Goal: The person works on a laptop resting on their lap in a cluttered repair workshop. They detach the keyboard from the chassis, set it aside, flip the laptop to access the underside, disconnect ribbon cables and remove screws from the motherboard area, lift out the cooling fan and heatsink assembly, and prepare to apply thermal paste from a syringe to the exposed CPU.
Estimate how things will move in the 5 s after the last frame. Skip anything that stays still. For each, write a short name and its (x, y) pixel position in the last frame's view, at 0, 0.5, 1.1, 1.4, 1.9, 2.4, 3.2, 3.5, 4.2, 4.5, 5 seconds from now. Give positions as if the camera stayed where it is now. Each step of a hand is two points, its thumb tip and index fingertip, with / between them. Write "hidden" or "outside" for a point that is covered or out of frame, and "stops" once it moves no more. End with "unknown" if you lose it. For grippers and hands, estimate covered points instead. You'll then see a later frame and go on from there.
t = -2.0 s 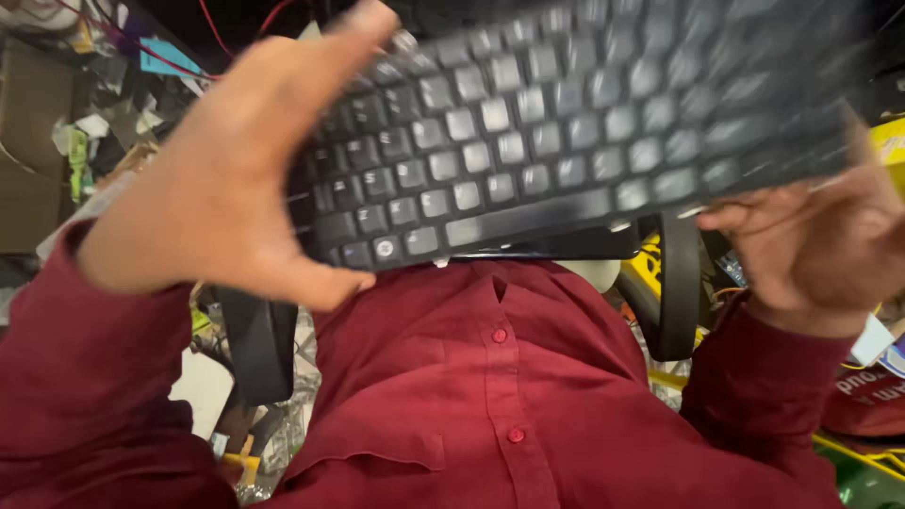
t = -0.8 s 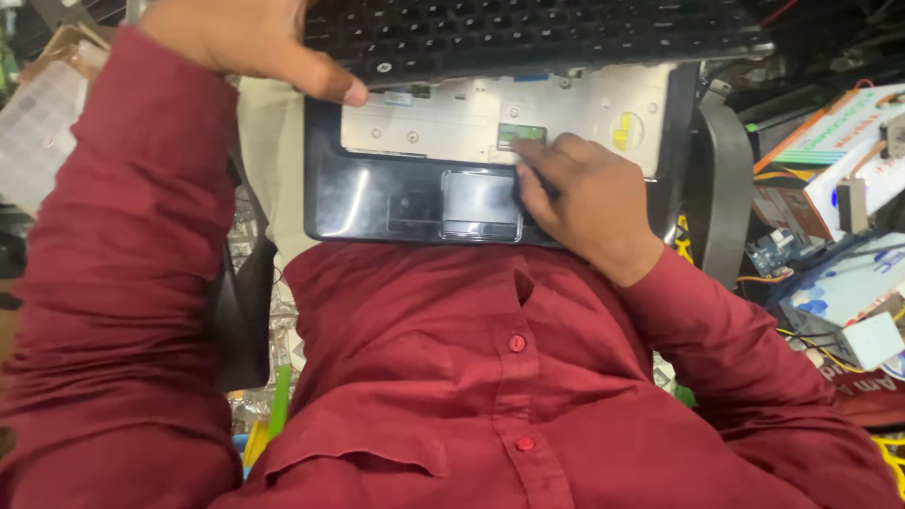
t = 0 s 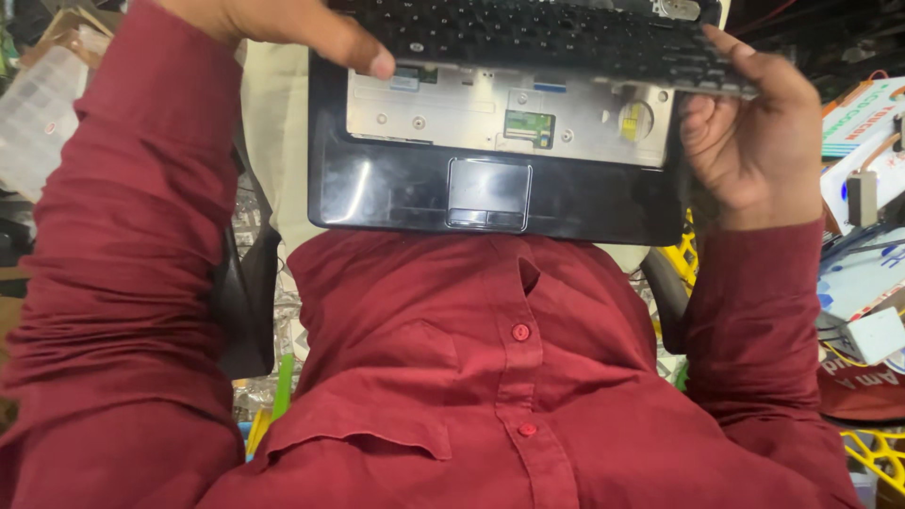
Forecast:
black laptop keyboard: (537, 40) (535, 65) (534, 53) (530, 41) (515, 39) (550, 54) (525, 47) (524, 50) (521, 54) (514, 49) (522, 58)
left hand: (368, 66)/(357, 39) (394, 117)/(442, 9) (436, 80)/outside (512, 157)/(499, 129) (507, 83)/(510, 76) (522, 100)/(516, 107) (513, 109)/(504, 112) (508, 109)/(510, 109) (508, 111)/(504, 112) (502, 91)/(490, 100) (509, 99)/(505, 94)
right hand: (748, 54)/(709, 42) (716, 97)/(676, 52) (735, 96)/(696, 57) (739, 96)/(701, 53) (719, 102)/(684, 63) (726, 100)/(692, 40) (714, 85)/(683, 29) (710, 84)/(680, 33) (609, 156)/(589, 138) (558, 110)/(576, 117) (555, 108)/(555, 95)

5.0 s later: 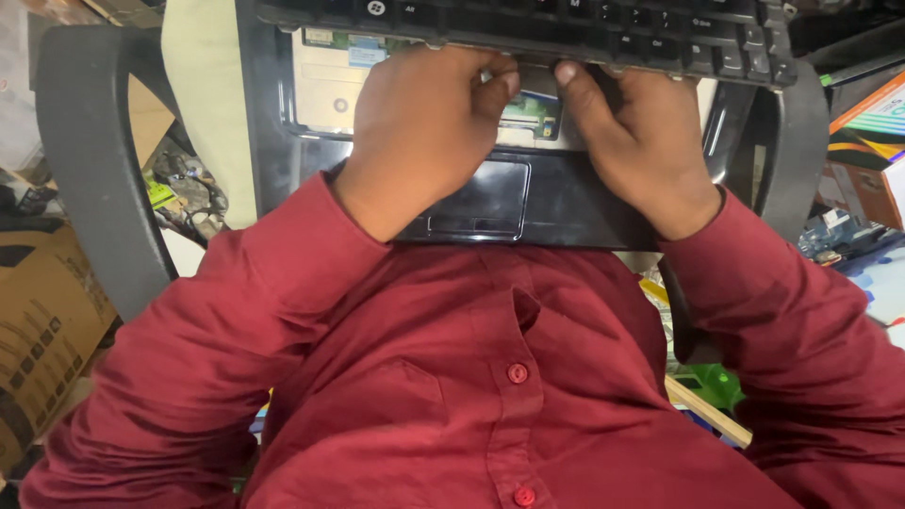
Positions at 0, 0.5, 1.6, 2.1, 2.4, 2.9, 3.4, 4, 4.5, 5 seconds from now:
black laptop keyboard: (530, 17) (533, 20) (526, 42) (527, 48) (526, 49) (526, 53) (526, 53) (527, 57) (524, 58) (524, 50)
left hand: (512, 77)/(508, 68) (522, 72)/(507, 81) (511, 82)/(494, 95) (509, 88)/(484, 110) (508, 89)/(484, 107) (507, 91)/(484, 108) (508, 89)/(484, 107) (508, 94)/(493, 106) (510, 102)/(500, 97) (508, 120)/(492, 94)
right hand: (572, 82)/(572, 63) (562, 66)/(565, 51) (555, 90)/(557, 83) (553, 95)/(561, 89) (551, 97)/(558, 94) (551, 101)/(559, 98) (552, 103)/(558, 93) (550, 108)/(558, 100) stops

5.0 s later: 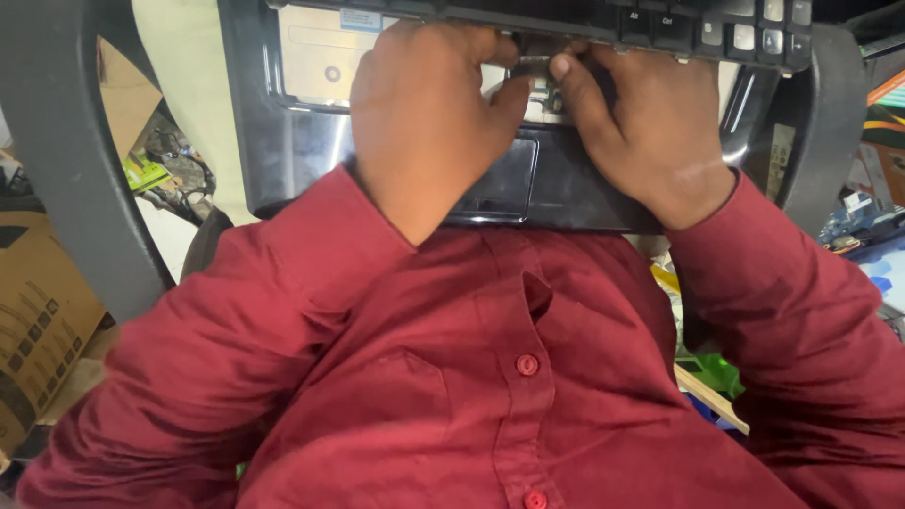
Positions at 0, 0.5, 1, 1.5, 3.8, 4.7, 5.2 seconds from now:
black laptop keyboard: (537, 9) outside outside outside (535, 4) (537, 19) (513, 7)
left hand: (519, 87)/(502, 58) (509, 96)/(500, 81) (482, 75)/outside (445, 94)/outside unknown
right hand: (569, 72)/(578, 68) (583, 108)/(592, 77) (588, 110)/(592, 92) (604, 174)/(604, 118) (688, 65)/outside (689, 42)/outside (690, 22)/outside

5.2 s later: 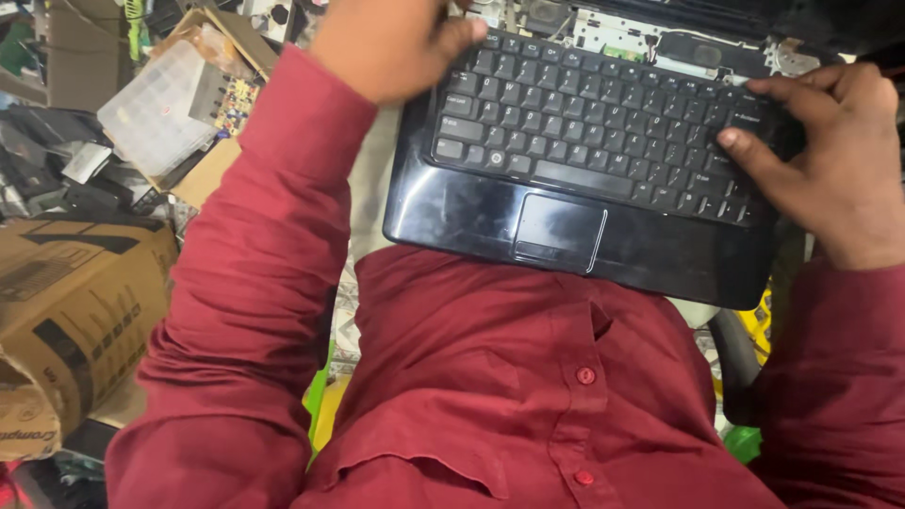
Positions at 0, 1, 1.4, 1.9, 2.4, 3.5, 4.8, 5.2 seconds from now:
left hand: (482, 45)/(474, 19) (482, 72)/(478, 54) (491, 67)/(481, 47) (489, 56)/(488, 32) (427, 39)/outside (468, 12)/outside (477, 23)/outside (483, 26)/outside
right hand: (732, 149)/(769, 107) (756, 127)/(764, 98) (773, 121)/(768, 99) (892, 84)/(894, 48) (797, 114)/(845, 69) (808, 99)/(820, 86) (763, 103)/(755, 92) (745, 107)/(747, 92)

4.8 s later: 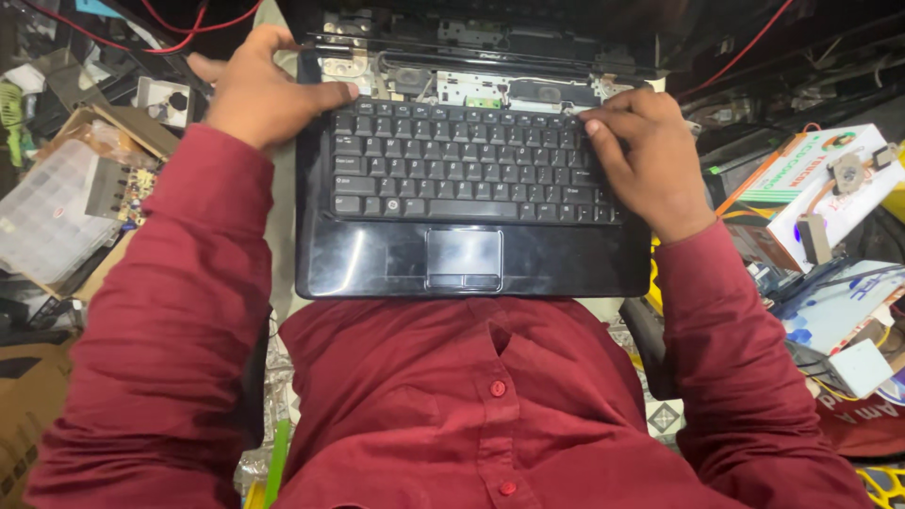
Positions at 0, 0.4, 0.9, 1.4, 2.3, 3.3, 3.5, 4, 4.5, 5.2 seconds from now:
black Dell laptop: (474, 170) (474, 171) (474, 169) (479, 173) (479, 173) (474, 171) (474, 171) (471, 172) (433, 174) (444, 178)
left hand: (351, 94)/(306, 53) (358, 95)/(308, 55) (360, 94)/(309, 51) (438, 123)/(427, 103) (437, 134)/(434, 115) outside outside outside/(271, 8) outside/(249, 27) outside/(273, 31)
right hand: (595, 127)/(588, 119) (583, 132)/(583, 120) (576, 123)/(588, 127) (573, 130)/(570, 107) (566, 129)/(566, 113) (625, 114)/(624, 100) (621, 112)/(621, 101) (591, 126)/(607, 128) (569, 171)/(581, 171) (566, 213)/(577, 206)

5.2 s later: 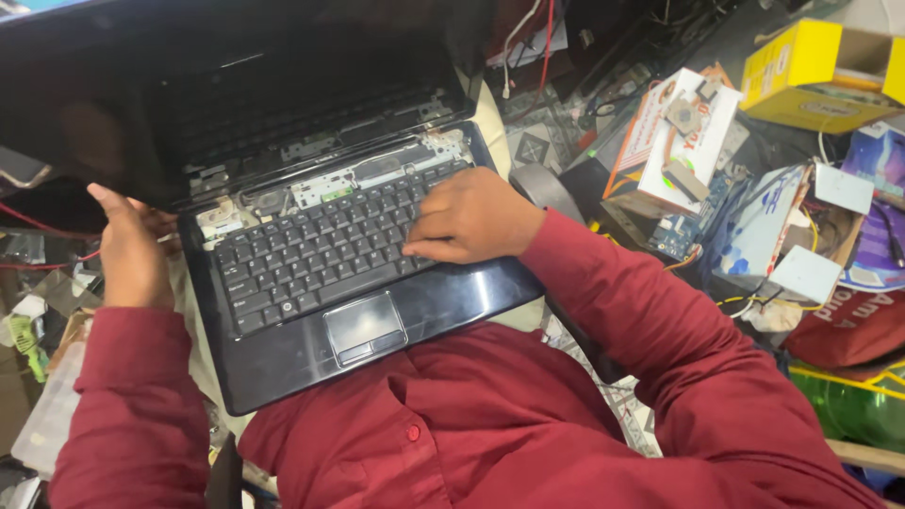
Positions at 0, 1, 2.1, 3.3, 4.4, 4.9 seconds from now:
black Dell laptop: (346, 254) (352, 242) (310, 269) (332, 327) (368, 225) (374, 224)
left hand: (86, 178)/(155, 204) (89, 158)/(179, 201) (95, 187)/(123, 191) outside/(209, 464) unknown
right hand: (410, 254)/(421, 243) (429, 216)/(434, 208) (471, 306)/(455, 292) (567, 331)/(531, 300) (522, 101)/(518, 62) (497, 72)/(526, 20)

